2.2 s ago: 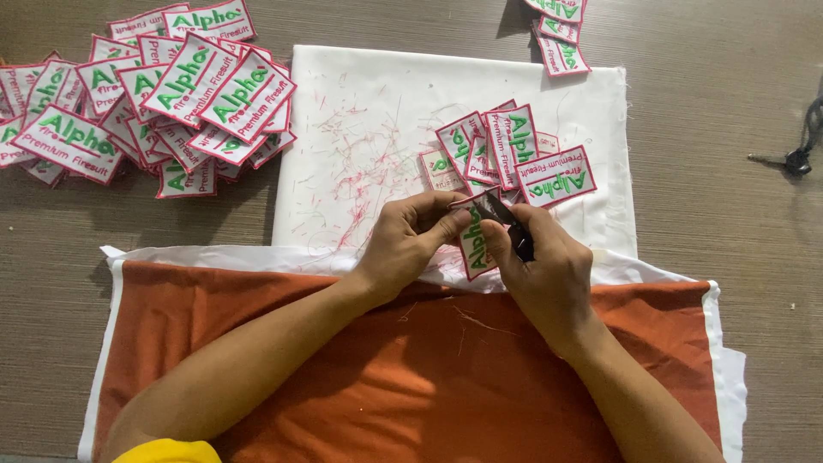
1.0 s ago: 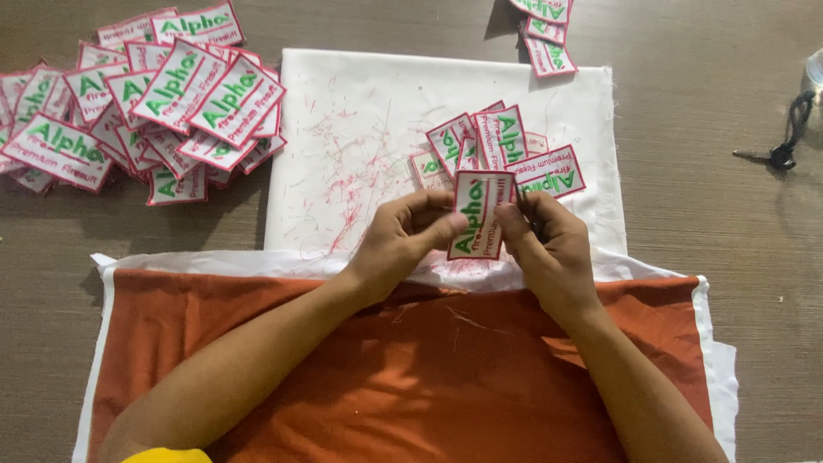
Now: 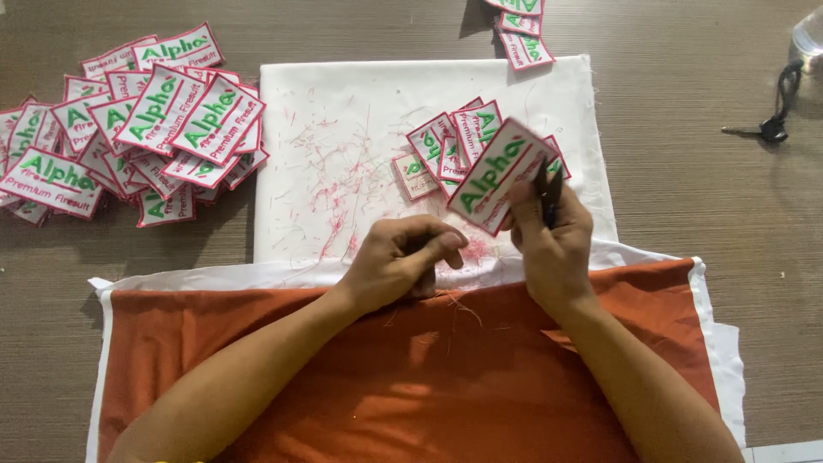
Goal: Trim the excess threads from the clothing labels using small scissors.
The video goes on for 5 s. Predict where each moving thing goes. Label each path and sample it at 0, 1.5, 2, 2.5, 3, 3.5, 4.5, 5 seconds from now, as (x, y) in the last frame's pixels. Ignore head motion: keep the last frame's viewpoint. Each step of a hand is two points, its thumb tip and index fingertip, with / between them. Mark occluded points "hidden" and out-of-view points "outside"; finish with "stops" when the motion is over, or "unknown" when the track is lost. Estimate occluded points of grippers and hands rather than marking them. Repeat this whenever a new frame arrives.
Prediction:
small black thread snips: (549, 193) (495, 226) (504, 226) (481, 265) (485, 225) (492, 220) (478, 233) (480, 230)
red-edged white Alpha label: (500, 176) (451, 248) (448, 221) (400, 167) (404, 174) (410, 177) (412, 174) (425, 182)
left hand: (456, 240)/(462, 242) (444, 229)/(445, 213) (437, 202)/(441, 195) (406, 180)/(409, 185) (413, 186)/(414, 189) (422, 191)/(419, 188) (422, 193)/(420, 191) (440, 221)/(440, 208)
right hand: (520, 183)/(511, 205) (465, 226)/(487, 216) (467, 226)/(468, 234) (456, 276)/(458, 286) (460, 228)/(480, 210) (469, 220)/(492, 208) (457, 234)/(478, 224) (458, 228)/(480, 216)

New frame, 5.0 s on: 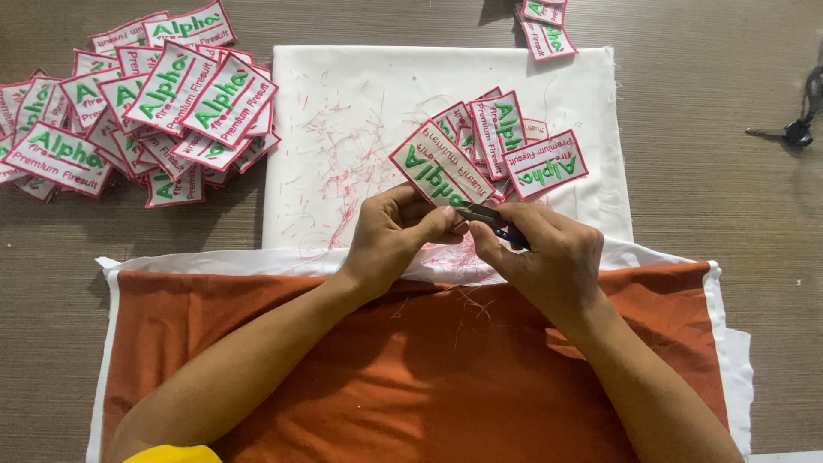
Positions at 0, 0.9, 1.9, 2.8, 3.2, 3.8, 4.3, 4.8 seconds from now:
small black thread snips: (496, 224) (543, 196) (523, 224) (515, 215) (523, 208) (498, 220) (506, 224) (529, 223)
red-edged white Alpha label: (441, 172) (456, 181) (463, 218) (468, 222) (461, 193) (454, 192) (458, 193) (462, 195)
left hand: (456, 213)/(455, 200) (451, 220)/(459, 198) (461, 224)/(458, 192) (451, 193)/(463, 195) (455, 217)/(462, 200) (460, 223)/(461, 196) (459, 222)/(452, 175) (464, 226)/(456, 169)
right hand: (474, 221)/(496, 210) (515, 199)/(538, 177) (489, 207)/(507, 189) (490, 208)/(491, 219) (513, 209)/(524, 200) (472, 217)/(502, 204) (476, 224)/(500, 212) (491, 210)/(507, 214)

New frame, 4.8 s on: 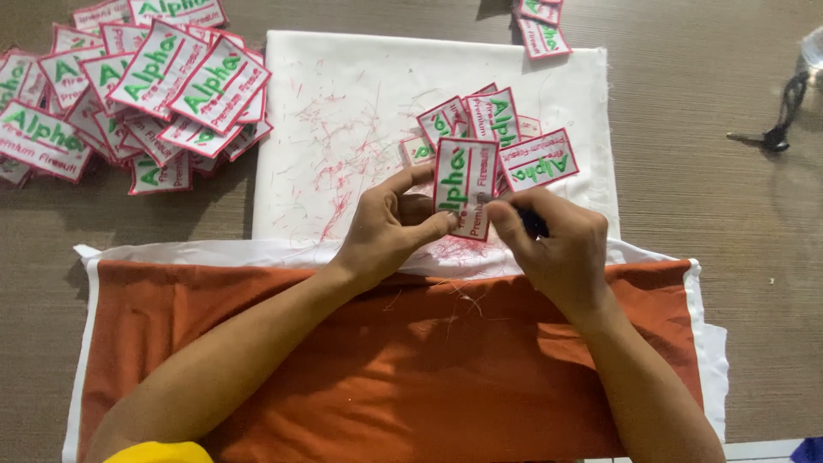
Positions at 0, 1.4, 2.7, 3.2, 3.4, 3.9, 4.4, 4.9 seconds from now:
small black thread snips: (527, 219) (545, 169) (553, 173) (599, 143) (552, 169) (628, 139) (615, 147) (536, 166)
red-edged white Alpha label: (464, 189) (489, 161) (176, 66) stops
red-edged white Alpha label: (539, 161) (539, 161) (477, 192) (527, 167) (498, 174) (467, 141) (466, 167) (452, 194)
left hand: (464, 220)/(457, 162) (470, 224)/(451, 155) (511, 198)/(493, 118) (490, 173)/(470, 154) (483, 184)/(485, 184) (441, 154)/(447, 158) (449, 174)/(447, 179) (450, 188)/(457, 164)
right hand: (490, 204)/(505, 209) (514, 155)/(513, 149) (512, 164)/(512, 179) (562, 129)/(550, 148) (487, 180)/(511, 149) (617, 114)/(576, 146) (621, 119)/(563, 136) (503, 172)/(503, 155)

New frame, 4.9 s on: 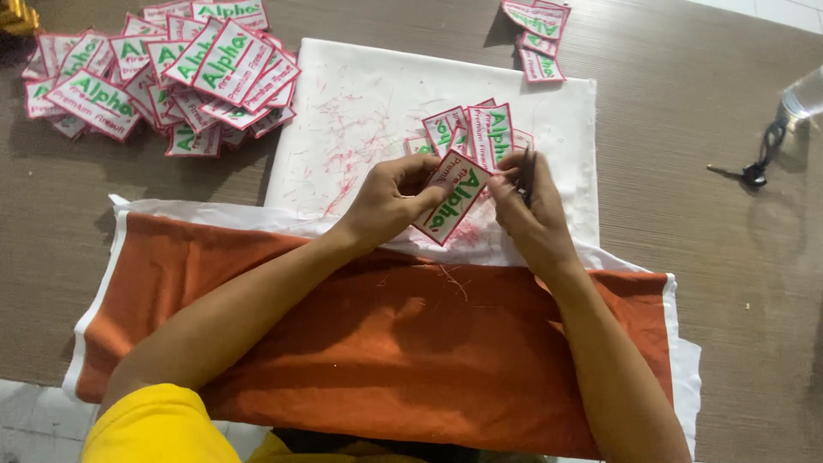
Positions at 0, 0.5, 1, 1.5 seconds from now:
small black thread snips: (526, 176) (484, 202) (491, 203) (513, 204)
red-edged white Alpha label: (451, 198) (434, 201) (430, 214) (445, 226)
left hand: (449, 190)/(457, 170) (445, 178)/(451, 173) (446, 194)/(454, 192) (459, 207)/(467, 203)
right hand: (496, 179)/(498, 166) (460, 205)/(486, 192) (468, 198)/(488, 198) (484, 184)/(481, 190)

